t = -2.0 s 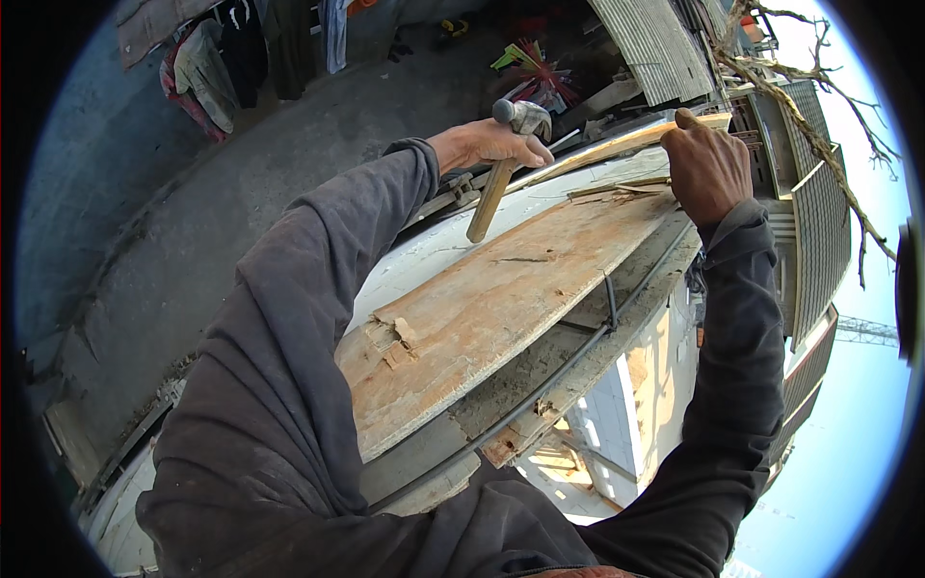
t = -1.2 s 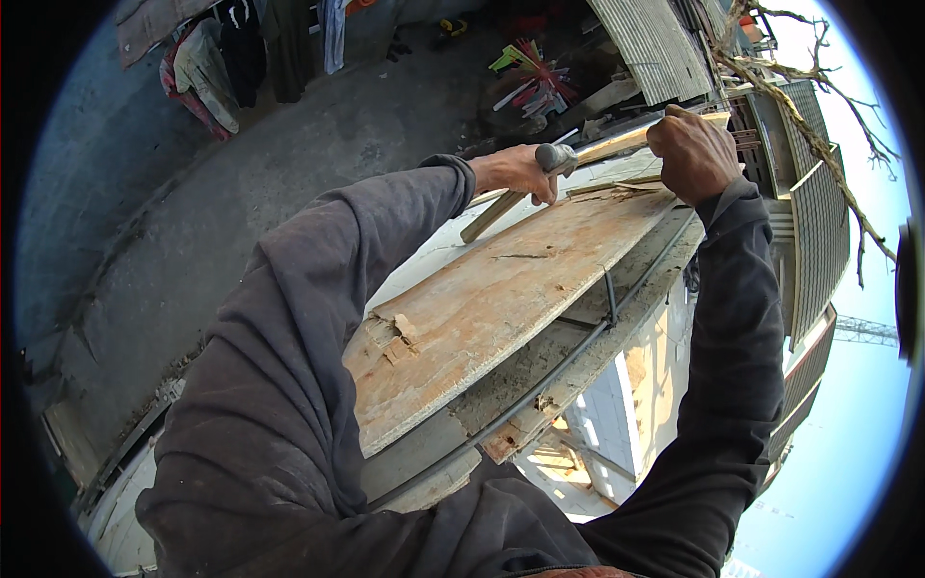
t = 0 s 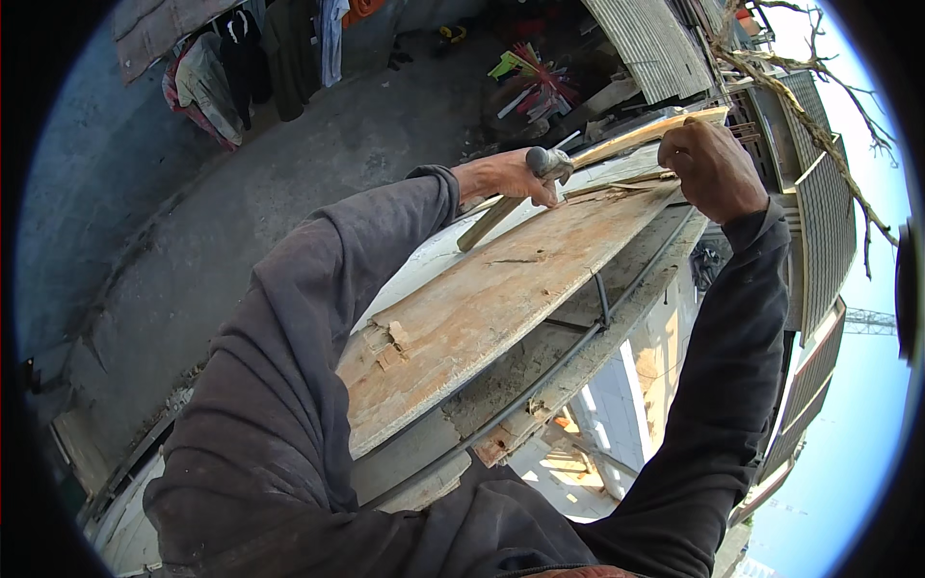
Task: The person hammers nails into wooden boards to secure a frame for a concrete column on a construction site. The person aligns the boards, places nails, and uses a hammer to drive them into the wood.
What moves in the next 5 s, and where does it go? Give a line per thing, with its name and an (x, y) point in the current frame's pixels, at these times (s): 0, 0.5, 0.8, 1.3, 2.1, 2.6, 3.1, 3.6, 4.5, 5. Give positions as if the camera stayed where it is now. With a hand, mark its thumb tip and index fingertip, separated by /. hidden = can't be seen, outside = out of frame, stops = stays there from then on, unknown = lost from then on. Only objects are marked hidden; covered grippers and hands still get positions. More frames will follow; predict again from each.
claw hammer with wooden handle: (520, 191) (533, 177) (510, 168) (560, 162) (586, 158) (593, 155) (584, 157) (593, 154) (631, 123) (621, 125)
thin tie wire: hidden hidden hidden (625, 260) (656, 230) hidden hidden hidden (654, 239) (619, 207)
left hand: (563, 204)/(556, 195) (570, 189)/(565, 176) (554, 169)/(539, 163) (620, 202)/(594, 178) (601, 198)/(578, 184) (614, 198)/(618, 163) (597, 196)/(601, 162) (603, 192)/(590, 174) (632, 163)/(640, 136) (628, 160)/(624, 145)
right hand: (681, 155)/(671, 156) (676, 173)/(678, 174) (727, 225)/(717, 216) (646, 287)/(631, 283) (671, 264)/(664, 257) (740, 152)/(738, 146) (749, 172)/(747, 162) (658, 253)/(649, 247) (649, 286)/(640, 274) (597, 252)/(589, 243)

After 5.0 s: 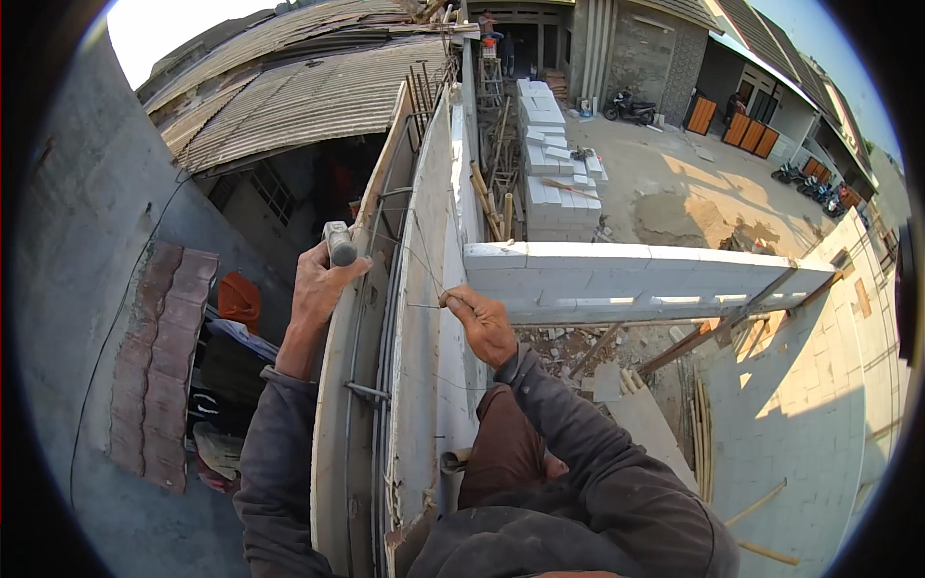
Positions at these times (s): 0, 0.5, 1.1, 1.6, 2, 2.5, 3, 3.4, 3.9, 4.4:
claw hammer with wooden handle: (340, 249) (350, 235) (352, 235) (323, 234) (316, 233) (325, 232) (324, 231) (333, 230) (362, 225) (292, 265)
steel nail: hidden hidden hidden hidden hidden hidden hidden hidden (505, 266) (419, 228)
thin tie wire: (426, 260) hidden hidden (430, 246) (420, 244) (421, 237) (421, 242) (436, 248) (477, 329) (435, 319)
left hand: (368, 254)/(364, 244) (377, 243)/(368, 233) (373, 244)/(369, 233) (343, 244)/(346, 218) (343, 241)/(348, 218) (346, 242)/(351, 219) (346, 240)/(351, 220) (350, 240)/(353, 218) (383, 237)/(378, 234) (309, 192)/(308, 209)
right hand: (455, 299)/(448, 300) (435, 353)/(438, 351) (436, 323)/(439, 317) (454, 271)/(454, 268) (420, 289)/(436, 300) (412, 290)/(425, 303) (418, 295)/(429, 299) (435, 288)/(447, 298) (511, 266)/(501, 280) (434, 231)/(430, 251)

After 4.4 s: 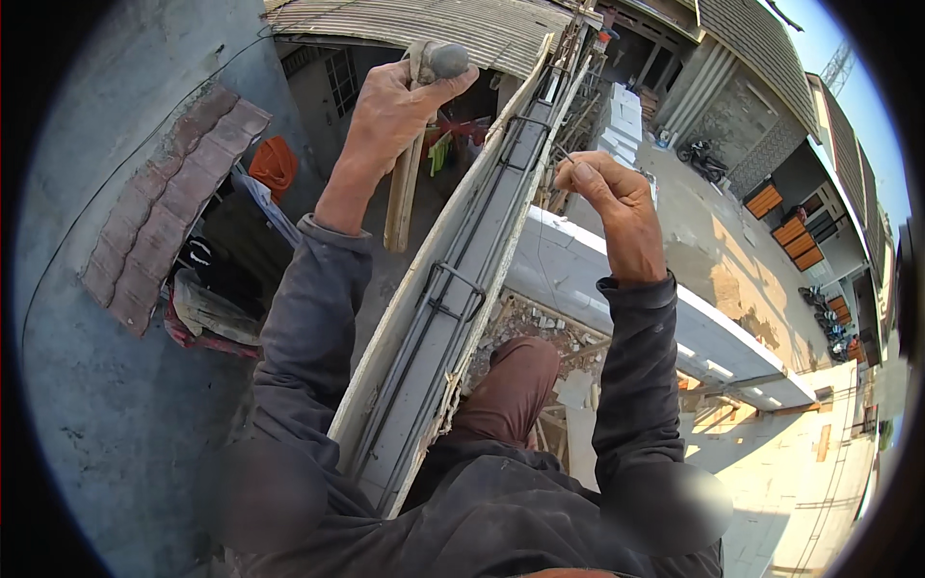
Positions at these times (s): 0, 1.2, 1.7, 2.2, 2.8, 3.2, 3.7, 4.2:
claw hammer with wooden handle: (415, 130) (476, 124) (286, 188) (368, 250) (410, 259) (412, 265) (354, 286) (376, 221)
steel nail: (565, 155) (629, 203) (611, 189) (547, 97) (336, 214) (337, 242) (559, 307) (526, 333)
thin tie wire: (541, 238) hidden hidden hidden hidden hidden hidden (483, 294)
left hand: (477, 73)/(453, 89) outside/(468, 11) (312, 82)/(316, 102) (422, 210)/(419, 213) (425, 209)/(430, 216) (438, 197)/(444, 208) (429, 239)/(412, 263) (436, 222)/(420, 232)
right hand: (580, 164)/(562, 179) (635, 209)/(611, 203) (596, 190)/(586, 179) (537, 106)/(527, 134) (363, 227)/(346, 224) (363, 253)/(355, 242) (554, 302)/(549, 313) (515, 330)/(506, 349)

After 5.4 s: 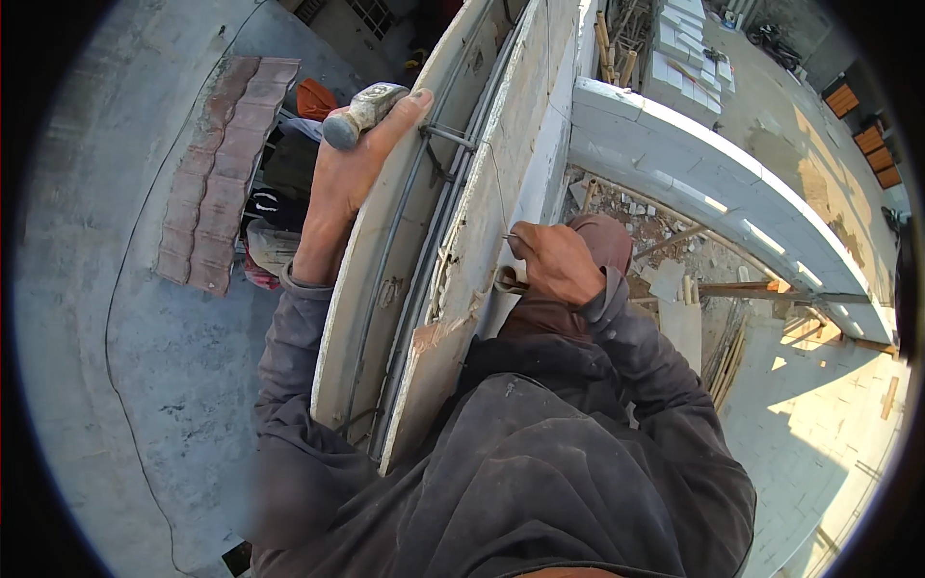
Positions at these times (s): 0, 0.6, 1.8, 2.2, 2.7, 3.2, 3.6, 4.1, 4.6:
claw hammer with wooden handle: (363, 116) (358, 106) (211, 160) (137, 205) (427, 11) (600, 189) (587, 290) (589, 282) (556, 280)
steel nail: (512, 236) hidden hidden (205, 329) (366, 118) (328, 86) (362, 96) (398, 108) (397, 111)
left hand: (425, 92)/(422, 110) (423, 84)/(419, 100) (177, 73)/(223, 68) unknown
right hand: (517, 238)/(527, 240) (521, 210)/(522, 228) (513, 122)/(492, 97) (215, 349)/(218, 305) (396, 105)/(401, 77) (573, 233)/(607, 162) (582, 296)/(571, 271) (564, 287)/(584, 259) (550, 289)/(568, 264)

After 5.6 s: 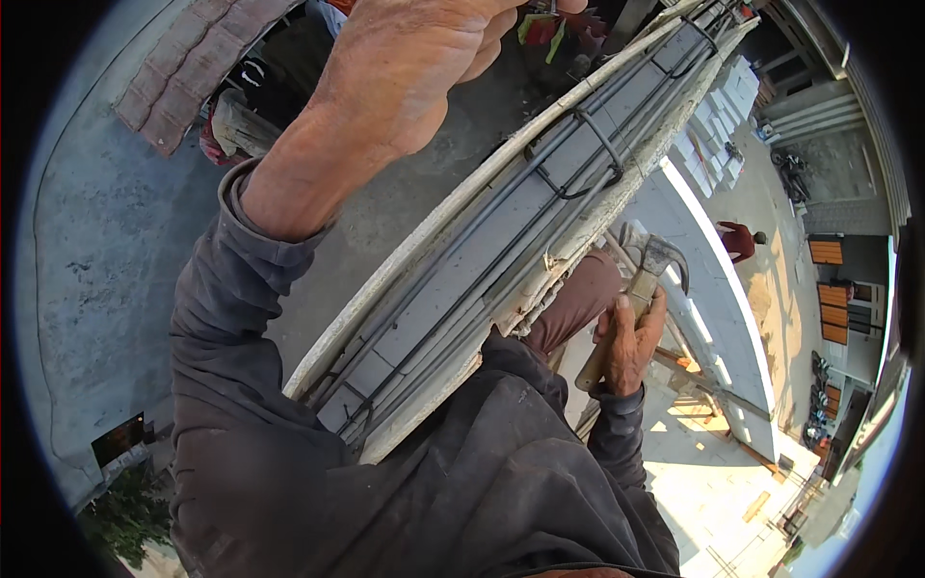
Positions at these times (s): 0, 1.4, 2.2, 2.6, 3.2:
claw hammer with wooden handle: (637, 293) (437, 92) (452, 96) (453, 76) (460, 94)
left hand: outside (504, 183)/(499, 192) (505, 188)/(506, 190) (500, 186)/(504, 177) (504, 172)/(515, 175)
right hand: (623, 295)/(637, 278) (470, 87)/(458, 78) (501, 80)/(450, 65) (503, 68)/(459, 53) (506, 83)/(464, 67)

